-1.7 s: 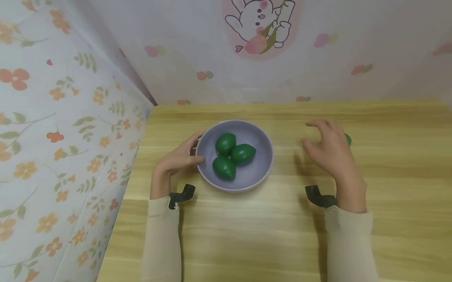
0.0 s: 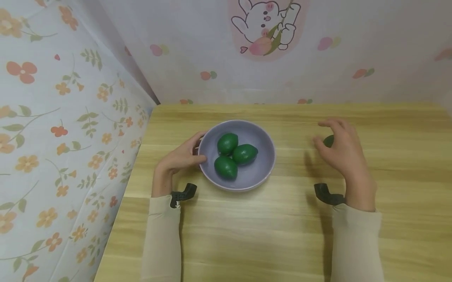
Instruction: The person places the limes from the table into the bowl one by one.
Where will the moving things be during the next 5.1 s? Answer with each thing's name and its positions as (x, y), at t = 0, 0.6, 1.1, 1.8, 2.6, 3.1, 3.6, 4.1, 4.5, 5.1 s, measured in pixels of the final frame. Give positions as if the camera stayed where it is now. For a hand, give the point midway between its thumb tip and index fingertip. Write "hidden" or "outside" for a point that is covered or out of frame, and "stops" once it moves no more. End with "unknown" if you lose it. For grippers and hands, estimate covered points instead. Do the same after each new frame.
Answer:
right hand: (321, 132) (325, 131) (331, 132) (333, 135) (331, 139) (333, 140) (334, 141) (333, 141) (332, 141) (326, 139)

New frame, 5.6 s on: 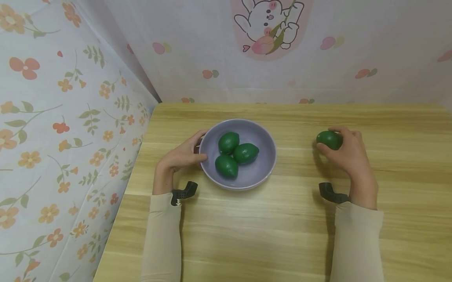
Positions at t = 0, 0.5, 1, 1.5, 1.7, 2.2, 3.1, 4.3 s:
green lime: (330, 140) (325, 138) (323, 137) (322, 136) (320, 136) (320, 136) (318, 136) (315, 135)
right hand: (329, 137) (324, 135) (322, 134) (320, 133) (319, 133) (319, 132) (317, 133) (314, 132)

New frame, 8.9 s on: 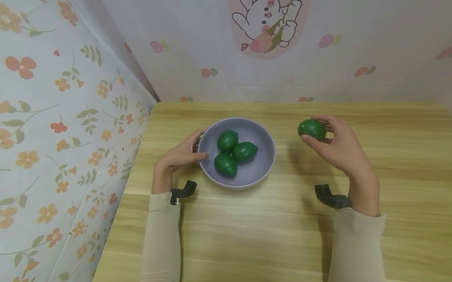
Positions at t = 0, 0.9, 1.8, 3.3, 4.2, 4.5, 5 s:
green lime: (311, 130) (305, 131) (294, 134) (278, 138) (271, 139) (267, 140) (265, 144)
right hand: (311, 128) (303, 130) (293, 133) (276, 138) (269, 139) (265, 142) (263, 148)

